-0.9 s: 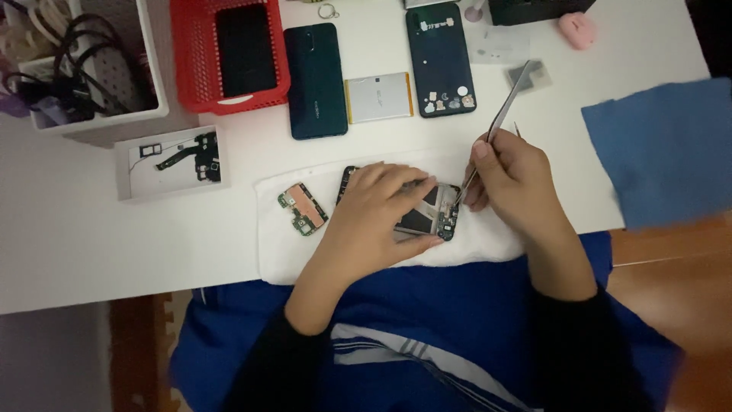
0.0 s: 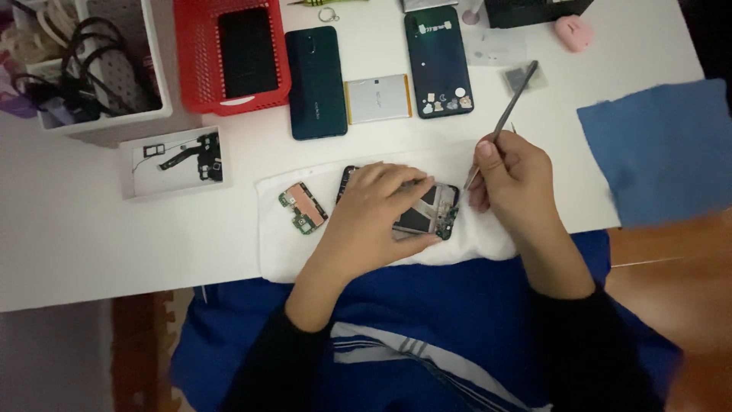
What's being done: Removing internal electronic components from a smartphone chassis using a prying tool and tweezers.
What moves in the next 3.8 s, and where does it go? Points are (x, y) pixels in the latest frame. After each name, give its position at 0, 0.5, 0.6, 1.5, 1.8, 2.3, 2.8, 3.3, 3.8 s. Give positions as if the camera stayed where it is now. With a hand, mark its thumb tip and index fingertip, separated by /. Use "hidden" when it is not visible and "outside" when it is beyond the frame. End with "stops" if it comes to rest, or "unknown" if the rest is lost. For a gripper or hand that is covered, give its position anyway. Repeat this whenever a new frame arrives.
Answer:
metal tweezers: (500, 127) (509, 127) (512, 124) (537, 111) (499, 110) (354, 148) (400, 133) (576, 192) (543, 183)
small green circuit board: (451, 215) (451, 215) (450, 212) (447, 205) (433, 202) (340, 236) (326, 230) stops
left hand: (436, 239)/(434, 181) (436, 241)/(435, 181) (436, 241)/(434, 181) (439, 240)/(429, 181) (429, 268)/(412, 213) (404, 285)/(395, 250) (396, 279)/(396, 250) (392, 287)/(381, 261) (402, 223)/(402, 221)
right hand: (482, 140)/(471, 161) (493, 137)/(480, 161) (494, 136)/(482, 158) (516, 119)/(495, 144) (486, 112)/(469, 138) (345, 153)/(352, 172) (378, 145)/(367, 154) (537, 177)/(524, 181) (524, 168)/(501, 175)

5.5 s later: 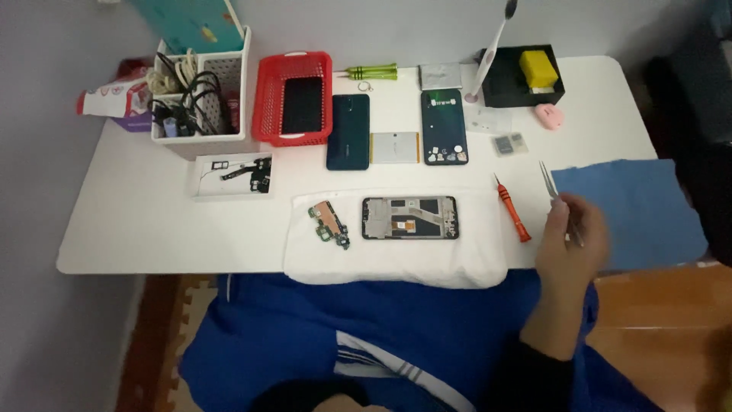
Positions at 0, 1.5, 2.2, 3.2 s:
left hand: outside (401, 254)/(401, 243) (396, 255)/(396, 246) (397, 255)/(394, 246)
right hand: (561, 206)/(558, 198) (558, 219)/(560, 214) (475, 68)/(484, 71) (475, 65)/(493, 75)

